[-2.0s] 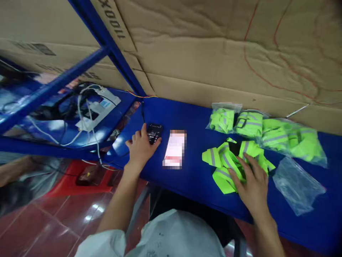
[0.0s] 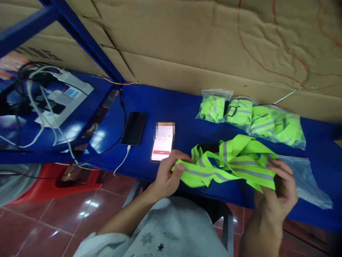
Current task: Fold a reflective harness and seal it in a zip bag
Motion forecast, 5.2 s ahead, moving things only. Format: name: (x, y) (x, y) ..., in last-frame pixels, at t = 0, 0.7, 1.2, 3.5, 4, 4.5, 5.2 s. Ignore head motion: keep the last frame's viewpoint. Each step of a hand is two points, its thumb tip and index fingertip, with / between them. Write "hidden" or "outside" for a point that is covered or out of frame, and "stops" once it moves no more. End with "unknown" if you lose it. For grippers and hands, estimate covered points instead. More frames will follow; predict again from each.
neon green reflective harness: (230, 163) (221, 178) (221, 179) (219, 147) (221, 157) (237, 165) (225, 156)
left hand: (180, 164)/(191, 166) (215, 151)/(222, 149) (214, 156)/(226, 147) (75, 79)/(79, 74) (65, 75)/(73, 75) (187, 140)/(201, 132) (215, 163)/(238, 152)
right hand: (260, 177)/(265, 168) (234, 151)/(229, 133) (217, 158)/(220, 138) unknown

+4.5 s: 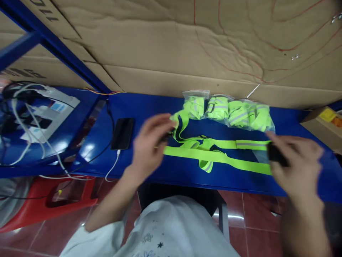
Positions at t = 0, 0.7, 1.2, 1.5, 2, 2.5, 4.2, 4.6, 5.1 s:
neon green reflective harness: (209, 150) (204, 146) (204, 149) (231, 142) (219, 135) (209, 132) (204, 157) (201, 162) (197, 157)
left hand: (164, 134)/(174, 125) (196, 153)/(211, 140) (207, 157)/(212, 126) (216, 158)/(217, 137) (207, 184)/(222, 149) unknown
right hand: (256, 155)/(254, 138) (216, 155)/(205, 142) (213, 150)/(211, 124) (248, 131)/(235, 111) (235, 113)/(233, 102) (230, 108)/(221, 83) unknown

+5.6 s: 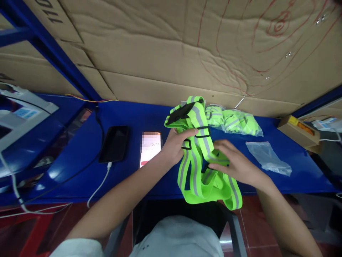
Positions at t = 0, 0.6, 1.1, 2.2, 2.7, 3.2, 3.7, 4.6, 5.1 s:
neon green reflective harness: (200, 156) (203, 161) (205, 165) (207, 164) (202, 165) (199, 158) (198, 152) (200, 148) (203, 142)
left hand: (203, 129)/(197, 126) (204, 133)/(199, 127) (210, 140)/(207, 129) (207, 136)/(211, 139) (207, 134)/(209, 135) (202, 130)/(208, 137) (210, 143)/(207, 135) (202, 130)/(203, 128) (202, 130)/(198, 125)
right hand: (210, 164)/(209, 149) (191, 143)/(193, 147) (211, 136)/(207, 119) (205, 135)/(203, 127) (215, 142)/(207, 120) (208, 140)/(201, 130) (205, 140)/(201, 123) (213, 144)/(202, 141) (203, 141)/(206, 123)

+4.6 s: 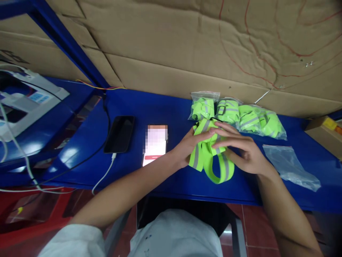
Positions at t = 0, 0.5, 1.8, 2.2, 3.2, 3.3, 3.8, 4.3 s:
neon green reflective harness: (209, 148) (214, 142) (212, 133) (215, 155) (217, 155) (218, 154) (213, 149) (211, 150)
clear plastic zip bag: (290, 166) (290, 166) (274, 149) (273, 157) (228, 128) (227, 125) (218, 124) (220, 119)
left hand: (215, 129)/(214, 125) (214, 129)/(209, 121) (215, 132)/(212, 128) (221, 164)/(215, 148) (222, 170)/(222, 143) (222, 168)/(221, 145) (218, 162)/(214, 140) (217, 161)/(211, 142)
right hand: (226, 146)/(214, 142) (214, 142)/(220, 120) (257, 156)/(258, 149) (240, 150)/(249, 155) (219, 144)/(218, 144) (222, 141)/(220, 142) (224, 137)/(225, 129) (227, 139)/(223, 135)

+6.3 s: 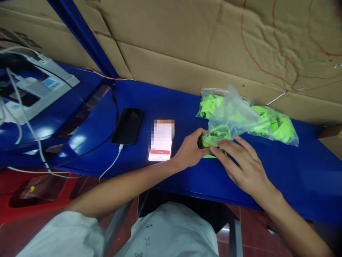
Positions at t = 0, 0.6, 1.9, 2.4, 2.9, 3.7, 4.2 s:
neon green reflective harness: (216, 141) (218, 134) (215, 129) (212, 133) (213, 134) (211, 128) (208, 128)
clear plastic zip bag: (232, 116) (219, 106) (204, 109) (209, 116) (204, 121) (201, 124) (196, 120)
left hand: (220, 150)/(210, 140) (221, 137)/(211, 124) (221, 136)/(219, 125) (226, 147)/(222, 135) (223, 139)/(218, 123) (223, 137)/(219, 137) (214, 127)/(212, 116)
right hand: (225, 159)/(215, 155) (216, 145)/(218, 133) (224, 142)/(225, 130) (219, 144)/(229, 135) (226, 137)/(222, 127) (206, 147)/(212, 159) (216, 148)/(227, 139)

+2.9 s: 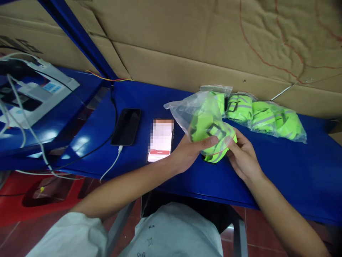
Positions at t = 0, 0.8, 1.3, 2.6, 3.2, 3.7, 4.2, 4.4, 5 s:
neon green reflective harness: (213, 133) (210, 126) (206, 126) (204, 132) (220, 157) (213, 179) (212, 164) (209, 158) (206, 155)
clear plastic zip bag: (202, 119) (199, 122) (194, 119) (204, 132) (226, 155) (213, 171) (213, 156) (210, 151) (207, 149)
left hand: (222, 138)/(217, 121) (223, 135)/(219, 136) (212, 125)/(210, 114) (224, 142)/(234, 146) (227, 172)/(227, 138) (223, 151)/(228, 152) (224, 137)/(225, 138) (212, 124)/(219, 134) (201, 118)/(211, 120)
right hand: (226, 136)/(222, 125) (206, 147)/(212, 159) (216, 147)/(228, 137) (217, 146)/(218, 153) (239, 159)/(238, 163) (213, 158)/(217, 161) (228, 140)/(228, 138) (231, 136)/(230, 135) (234, 133)/(234, 135)

